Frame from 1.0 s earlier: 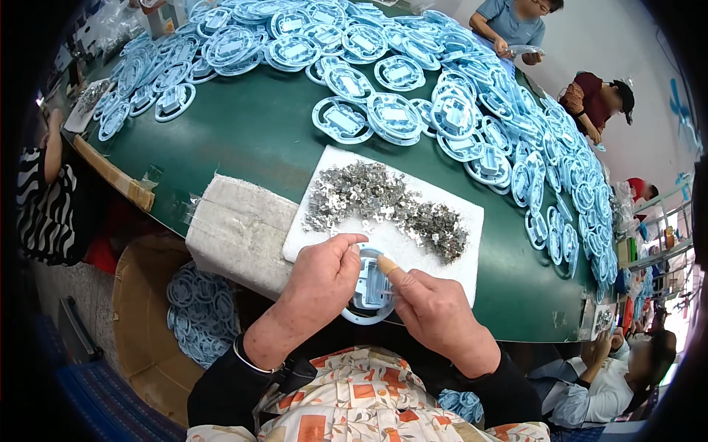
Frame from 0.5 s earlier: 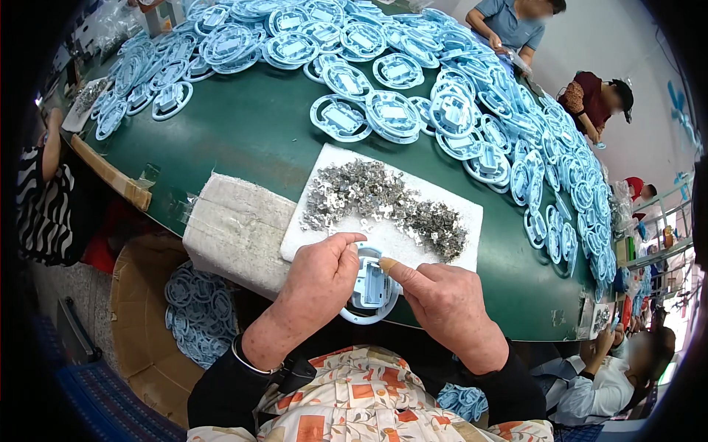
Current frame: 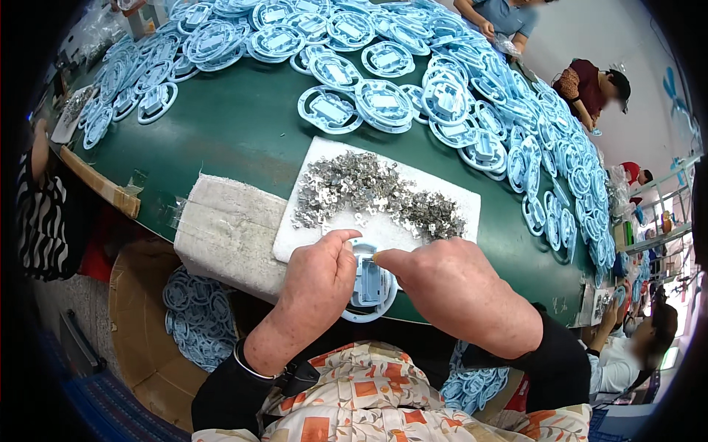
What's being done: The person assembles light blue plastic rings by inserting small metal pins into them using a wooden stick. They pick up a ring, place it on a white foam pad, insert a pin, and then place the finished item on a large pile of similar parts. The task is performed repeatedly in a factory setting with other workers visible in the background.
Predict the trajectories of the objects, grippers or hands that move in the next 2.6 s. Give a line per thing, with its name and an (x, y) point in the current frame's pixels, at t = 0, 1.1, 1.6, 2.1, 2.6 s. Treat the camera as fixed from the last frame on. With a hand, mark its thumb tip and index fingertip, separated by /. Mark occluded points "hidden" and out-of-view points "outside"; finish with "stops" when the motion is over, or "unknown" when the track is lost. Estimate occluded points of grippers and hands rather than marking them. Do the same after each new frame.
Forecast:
light blue plastic ring: (367, 282) (366, 293) (354, 307) (171, 319) hidden
thin wooden stick: hidden (440, 270) (430, 254) hidden hidden
left hand: (350, 242)/(355, 235) (379, 290)/(401, 264) (353, 282)/(401, 282) (165, 302)/(180, 294) (339, 145)/(342, 119)
right hand: (410, 279)/(390, 265) (419, 285)/(409, 276) (403, 288)/(414, 292) (447, 300)/(452, 304) (446, 304)/(452, 306)

